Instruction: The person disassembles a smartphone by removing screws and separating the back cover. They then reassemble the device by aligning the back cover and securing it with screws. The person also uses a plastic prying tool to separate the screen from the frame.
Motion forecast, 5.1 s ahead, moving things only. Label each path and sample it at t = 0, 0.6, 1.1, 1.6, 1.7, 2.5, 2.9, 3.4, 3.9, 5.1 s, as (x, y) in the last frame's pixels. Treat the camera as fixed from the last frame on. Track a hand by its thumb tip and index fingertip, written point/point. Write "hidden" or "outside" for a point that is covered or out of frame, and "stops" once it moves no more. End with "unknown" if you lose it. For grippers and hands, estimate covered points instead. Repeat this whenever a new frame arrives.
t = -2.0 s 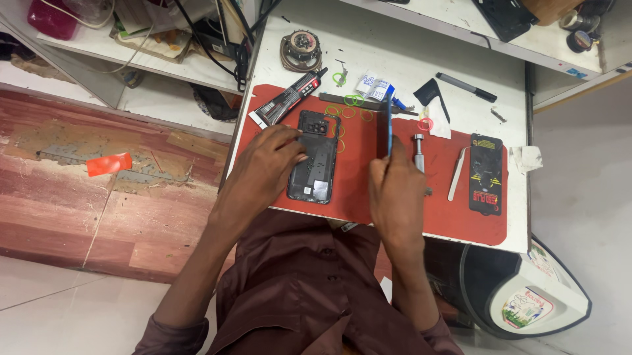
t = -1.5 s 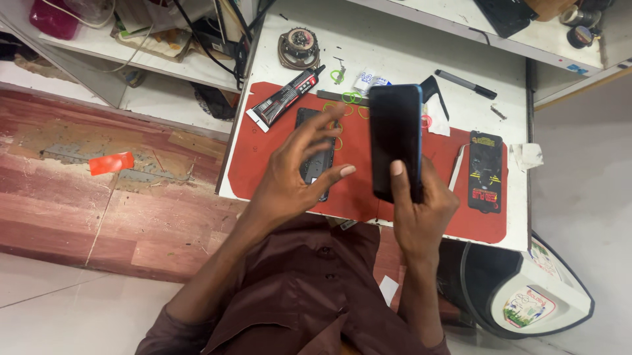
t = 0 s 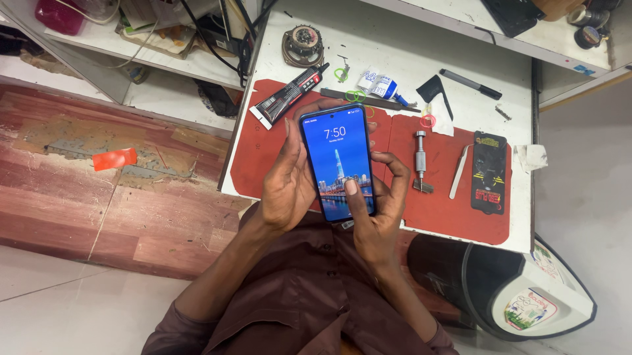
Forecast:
blue smartphone with its back cover off: (339, 163) (340, 165) (301, 164) (327, 170) (343, 168) (313, 146) (305, 146) (292, 147) (290, 149) (296, 144)
small flat dark prying tool: (424, 186) (424, 186) (424, 186) (424, 186) (424, 186) (424, 186) (419, 184) (454, 181) (442, 179) (395, 182)
left hand: (283, 123)/(338, 106) (340, 145)/(329, 107) (255, 113)/(303, 80) (320, 166)/(289, 134) (346, 181)/(311, 151) (294, 119)/(347, 118) (283, 120)/(337, 100) (321, 156)/(320, 127) (320, 155)/(312, 145) (324, 140)/(304, 122)
right hand: (351, 182)/(377, 153) (345, 187)/(379, 158) (326, 216)/(347, 166) (377, 179)/(364, 165) (397, 161)/(383, 152) (425, 189)/(437, 167) (419, 187)/(426, 176) (453, 181)/(462, 173) (424, 185)/(436, 176) (386, 178)/(373, 177)

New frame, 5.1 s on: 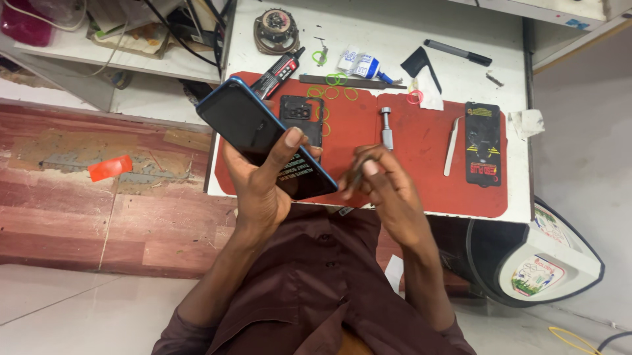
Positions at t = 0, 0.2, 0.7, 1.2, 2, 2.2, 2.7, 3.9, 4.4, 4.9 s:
blue smartphone with its back cover off: (267, 139) (266, 139) (265, 142) (257, 145) (257, 148) (258, 147) (257, 148) (255, 149) (271, 135) (273, 138)
small flat dark prying tool: (355, 176) (347, 177) (348, 181) (338, 181) (337, 182) (336, 183) (336, 182) (332, 176) (333, 159) (327, 157)
left hand: (295, 133)/(274, 115) (295, 136)/(264, 103) (296, 141)/(269, 106) (289, 144)/(266, 124) (291, 143)/(266, 119) (290, 143)/(265, 119) (289, 142)/(268, 120) (298, 138)/(272, 134) (292, 124)/(282, 118) (294, 120)/(279, 112)
right hand: (369, 164)/(357, 164) (354, 174)/(360, 175) (362, 172)/(370, 165) (350, 188)/(350, 172) (348, 187)/(351, 176) (346, 187)/(350, 177) (346, 186)/(351, 174) (335, 177)/(341, 176) (331, 167)/(326, 162) (331, 163)/(325, 161)

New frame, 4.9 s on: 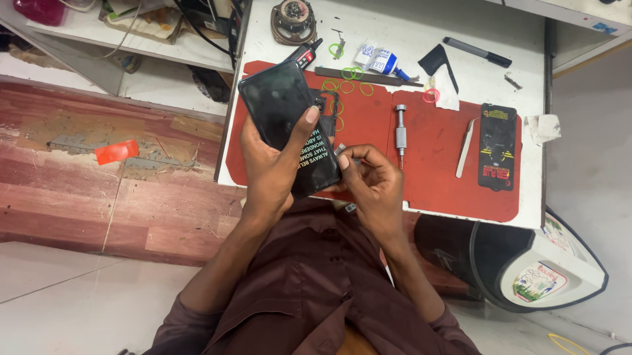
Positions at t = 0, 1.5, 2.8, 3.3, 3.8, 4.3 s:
blue smartphone with its back cover off: (289, 130) (295, 136) (270, 122) (280, 133) (273, 134) (273, 134)
small flat dark prying tool: (343, 152) (355, 174) (364, 159) (348, 174) (338, 172) (340, 169)
left hand: (313, 112)/(297, 103) (325, 123)/(310, 109) (303, 111)/(280, 93) (302, 123)/(277, 111) stops
right hand: (344, 158)/(338, 156) (334, 178)/(335, 165) (336, 153)/(342, 133) (361, 174)/(356, 160) (347, 177)/(347, 161) (347, 173)/(351, 158)

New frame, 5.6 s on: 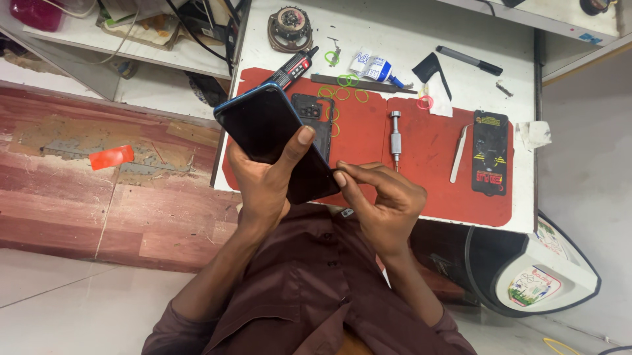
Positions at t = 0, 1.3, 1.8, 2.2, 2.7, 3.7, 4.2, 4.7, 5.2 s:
blue smartphone with its back cover off: (278, 143) (288, 150) (299, 156) (308, 169) (322, 170) (318, 171) (318, 171) (325, 172) (323, 173)
small flat dark prying tool: (336, 171) (345, 164) (343, 159) (351, 162) (363, 165) (355, 144) (356, 149) (364, 153) (364, 155)
left hand: (308, 133)/(287, 130) (314, 140)/(307, 135) (311, 141)/(314, 156) (325, 158)/(330, 159) (343, 166)/(347, 162) (325, 148)/(337, 149) (328, 151)/(338, 155) (344, 166)/(346, 162) (342, 166)/(341, 151)
right hand: (341, 175)/(344, 164) (351, 169)/(357, 160) (342, 163)/(353, 160) (355, 164)/(355, 158) (364, 164)/(374, 160) (360, 153)/(368, 134) (362, 158)/(369, 140) (364, 158)/(376, 152) (366, 158)/(377, 150)

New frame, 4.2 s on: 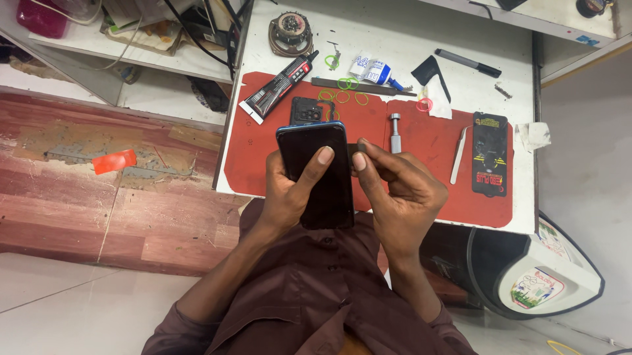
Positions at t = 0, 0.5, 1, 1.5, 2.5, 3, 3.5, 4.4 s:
blue smartphone with its back cover off: (317, 173) (324, 173) (322, 175) (316, 170) (321, 190) (332, 183) (326, 192) (327, 198)
small flat dark prying tool: (354, 151) (361, 155) (362, 157) (375, 172) (366, 172) (371, 169) (367, 182) (354, 177)
left hand: (326, 153)/(336, 157) (342, 167)/(344, 163) (340, 168)/(340, 153) (333, 149)/(333, 157) (339, 190)/(340, 179) (347, 188)/(348, 172) (344, 206)/(345, 187) (349, 213)/(350, 185)
right hand: (360, 160)/(367, 142) (361, 159)/(373, 153) (364, 159)/(375, 152) (379, 172)/(391, 168) (377, 168)/(378, 158) (378, 175)/(380, 162) (378, 186)/(376, 169) (360, 180)/(363, 162)

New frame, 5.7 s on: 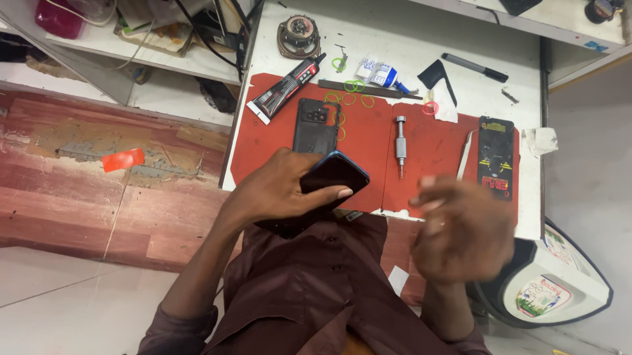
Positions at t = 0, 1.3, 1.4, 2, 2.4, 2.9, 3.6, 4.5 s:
blue smartphone with its back cover off: (318, 190) (303, 123) (291, 121) (283, 130) (277, 130) (267, 132) (301, 145) (310, 154)
small flat dark prying tool: hidden hidden hidden (345, 168) (347, 167) (350, 167) hidden (351, 154)
left hand: (344, 194)/(334, 172) (311, 111)/(270, 81) (294, 108)/(258, 76) (275, 107)/(245, 91) (274, 114)/(235, 99) (286, 128)/(201, 109) (315, 133)/(271, 106) (313, 135)/(281, 109)
right hand: (443, 205)/(437, 199) (333, 188)/(337, 168) (341, 194)/(345, 145) (354, 177)/(359, 157) (351, 173)/(359, 163) (353, 174)/(359, 163) (347, 167)/(358, 160) (358, 159)/(364, 147)

